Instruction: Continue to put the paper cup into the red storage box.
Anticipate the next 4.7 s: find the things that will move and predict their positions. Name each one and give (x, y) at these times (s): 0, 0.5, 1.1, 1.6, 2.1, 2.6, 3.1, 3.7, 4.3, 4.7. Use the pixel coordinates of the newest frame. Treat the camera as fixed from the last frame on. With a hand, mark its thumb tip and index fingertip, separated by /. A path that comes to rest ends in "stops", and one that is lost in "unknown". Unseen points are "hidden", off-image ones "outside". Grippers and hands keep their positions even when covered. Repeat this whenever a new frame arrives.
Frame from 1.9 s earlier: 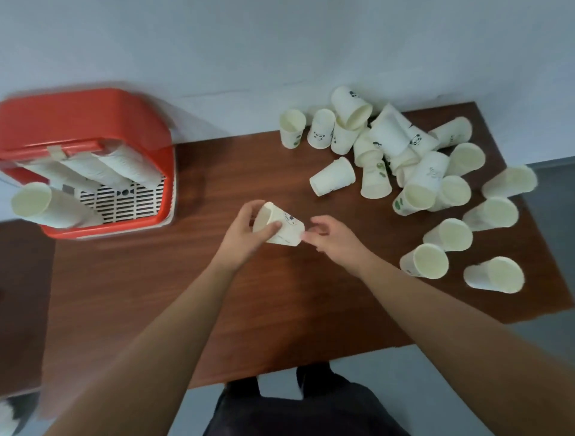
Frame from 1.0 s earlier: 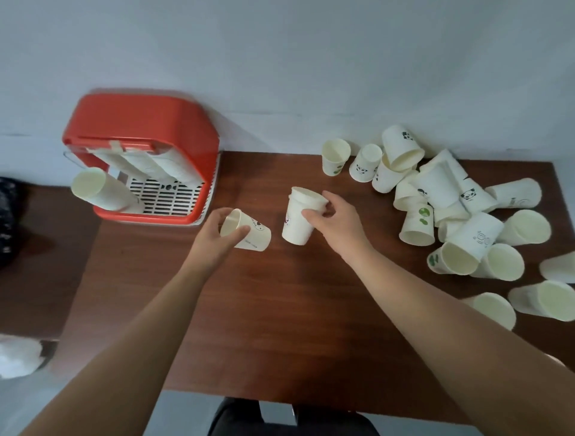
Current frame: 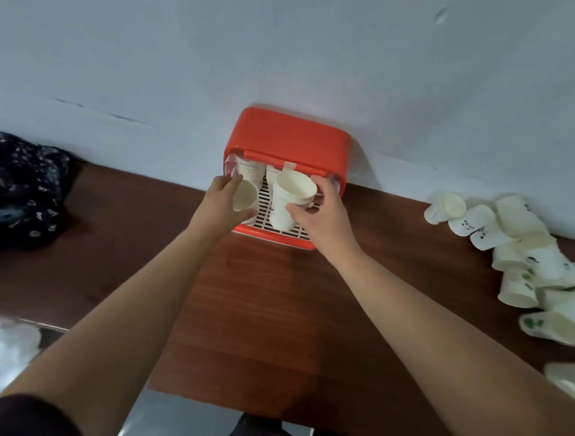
nested white paper cups: (291, 198) (241, 182) (239, 191) stops
paper cup with green logo: (446, 209) (446, 209) (446, 209) (446, 209) (446, 209) (451, 209) (434, 215) (287, 215) (282, 218) hidden
paper cup with black print: (519, 216) (519, 216) (519, 216) (519, 216) (519, 216) (518, 212) (481, 219) (335, 229) (310, 215) (287, 221)
left hand: (256, 212)/(239, 174) (223, 175)/(228, 166) (221, 191)/(226, 177) (270, 258)/(269, 252) (445, 234)/(432, 212) (461, 218)/(449, 192) (440, 219)/(428, 195) (296, 220)/(274, 201) (273, 232)/(261, 215) (250, 218)/(222, 191)
right hand: (286, 205)/(305, 176) (233, 196)/(251, 165) (236, 201)/(251, 176) (340, 249)/(346, 233) (505, 250)/(513, 238) (510, 219)/(539, 215) (489, 227)/(503, 216) (338, 241)/(358, 217) (308, 228)/(328, 196) (284, 237)/(288, 202)

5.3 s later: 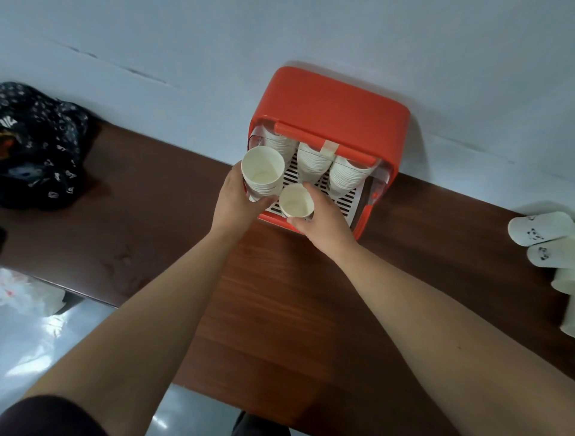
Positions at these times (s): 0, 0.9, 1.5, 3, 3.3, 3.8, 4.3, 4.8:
panda paper cup: (539, 228) (539, 228) (539, 227) (340, 228) (301, 185) (299, 202) hidden hidden
paper cup with black drawing: outside outside outside (387, 234) (366, 216) (347, 198) (310, 201) (324, 211)
left hand: (279, 196)/(253, 164) (376, 271)/(366, 246) (555, 238)/(563, 205) (378, 220)/(352, 202) (325, 207)/(295, 167) (316, 226)/(300, 191) (293, 197)/(300, 194) (310, 214)/(311, 195)
right hand: (289, 219)/(305, 183) (465, 282)/(478, 263) outside (385, 247)/(404, 212) (362, 229)/(385, 196) (346, 214)/(368, 181) (303, 218)/(317, 185) (320, 231)/(336, 197)

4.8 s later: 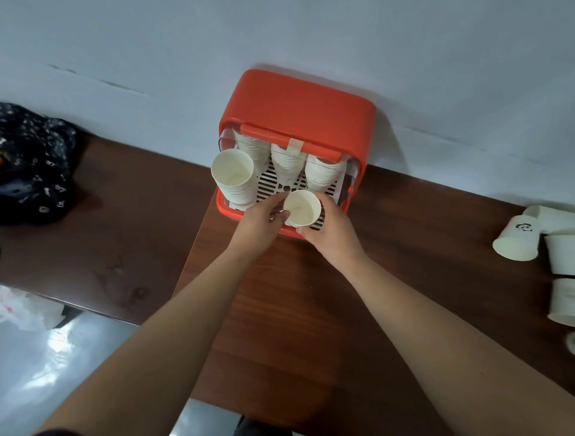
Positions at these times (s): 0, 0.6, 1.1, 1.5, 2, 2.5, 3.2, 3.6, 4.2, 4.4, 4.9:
panda paper cup: (518, 237) (518, 237) (518, 237) (513, 246) (451, 246) (320, 222) (298, 206) hidden hidden hidden hidden
paper cup with cartoon girl: (562, 254) (562, 254) outside (552, 240) (515, 246) (406, 246) (343, 213) (311, 192) (297, 205) stops
left hand: (286, 212)/(287, 193) (411, 246)/(409, 241) (562, 239)/(530, 222) (550, 252)/(518, 241) (485, 249)/(456, 243) (342, 235)/(312, 205) (308, 213)/(299, 178) (311, 188)/(306, 165) (293, 220)/(288, 187) (285, 210)/(275, 192) (391, 274)/(384, 261)
right hand: (296, 229)/(310, 194) (502, 279)/(512, 265) outside (563, 251)/outside (536, 258)/(558, 230) (416, 260)/(440, 214) (345, 227)/(370, 181) (308, 215)/(330, 174) (303, 221)/(312, 190) (317, 219)/(328, 195) (510, 339)/(520, 319)

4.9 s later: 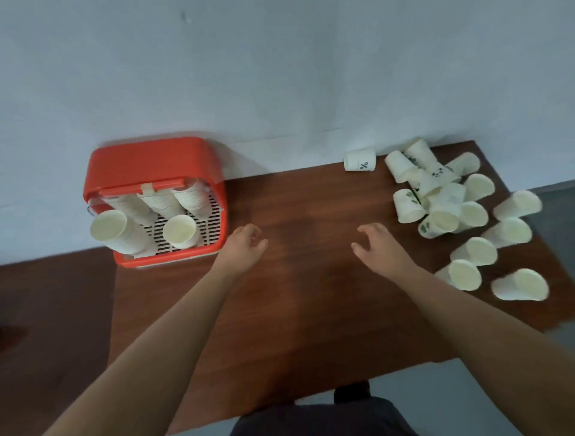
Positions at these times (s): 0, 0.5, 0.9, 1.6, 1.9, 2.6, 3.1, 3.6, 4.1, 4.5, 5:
paper cup with green logo: (409, 205) (409, 205) (413, 205) (387, 215) (373, 226) (337, 248) (241, 252) (162, 224) (186, 227) hidden hidden
paper cup with green leaves: (438, 224) (438, 224) (438, 224) (438, 224) (412, 236) (409, 236) (308, 235) (242, 228) (209, 209) (185, 224) (193, 227)
paper cup with faint line drawing: (448, 200) (448, 200) (444, 207) (429, 218) stops
left hand: (264, 243)/(259, 237) (410, 199)/(400, 200) (421, 199)/(396, 204) (390, 212)/(371, 213) (375, 223)/(357, 224) (339, 246)/(325, 246) (249, 252)/(222, 248) (179, 233)/(144, 209) (195, 238)/(168, 212) (160, 220)/(175, 219) (172, 241)/(168, 231)
right hand: (354, 245)/(360, 230) (470, 219)/(477, 199) (473, 207)/(448, 189) (445, 217)/(436, 197) (417, 239)/(403, 213) (412, 244)/(402, 221) (311, 231)/(313, 216) (239, 234)/(249, 202) (205, 219)/(215, 193) (183, 241)/(182, 207) (196, 240)/(201, 213)

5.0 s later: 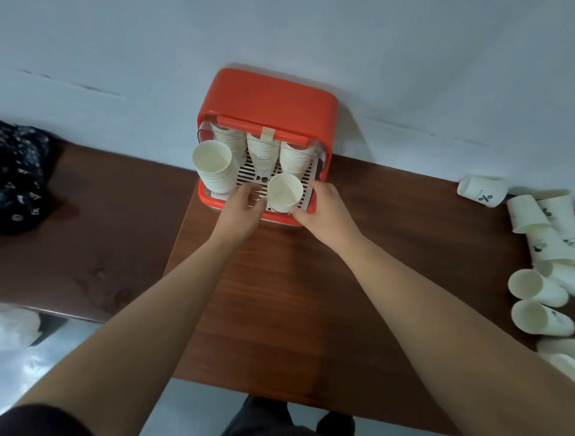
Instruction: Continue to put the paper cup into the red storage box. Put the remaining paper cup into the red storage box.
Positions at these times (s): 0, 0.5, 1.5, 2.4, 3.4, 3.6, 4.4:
white paper cup: (564, 374) (564, 374) (571, 378) (452, 337) (284, 182) (288, 191) hidden
white paper cup with dark mark: outside outside outside (569, 363) (349, 192) (332, 187) (286, 190)
left hand: (264, 200)/(260, 188) (397, 295)/(385, 273) outside/(571, 354) (479, 368)/(446, 311) (298, 195)/(275, 160) (297, 213)/(284, 173) (273, 191)/(275, 176)
right hand: (291, 210)/(304, 183) (512, 342)/(518, 319) outside outside (340, 205)/(374, 170) (327, 200)/(354, 170) (281, 207)/(295, 169)

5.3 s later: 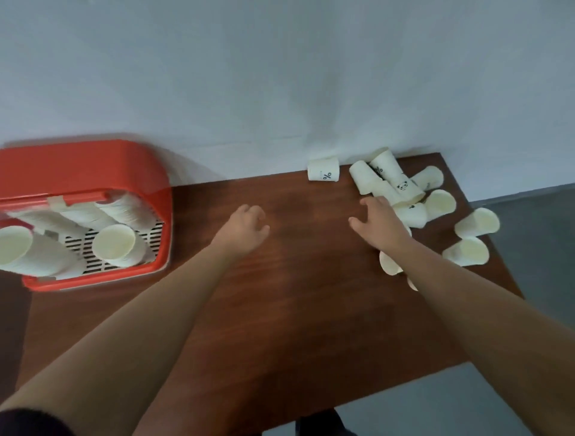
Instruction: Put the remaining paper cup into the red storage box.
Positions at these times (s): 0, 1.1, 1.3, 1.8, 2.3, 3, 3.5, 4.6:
paper cup with percent sign: (323, 170) (308, 185) (279, 189) (105, 225) (114, 232) hidden hidden hidden
white paper cup with faint print: (365, 177) (342, 176) (319, 176) (194, 224) (156, 228) (63, 236) (76, 242) (175, 250)
left hand: (267, 226)/(262, 218) (315, 190)/(301, 166) (288, 193)/(276, 163) (126, 239)/(81, 202) (125, 248)/(91, 219) (67, 234)/(88, 226) (93, 248)/(100, 231) (389, 281)/(382, 258)
right hand: (350, 219)/(363, 203) (343, 187)/(348, 170) (320, 186)/(324, 165) (201, 231)/(213, 195) (166, 234)/(184, 196) (89, 252)/(92, 209) (110, 264)/(113, 222) (450, 286)/(457, 266)

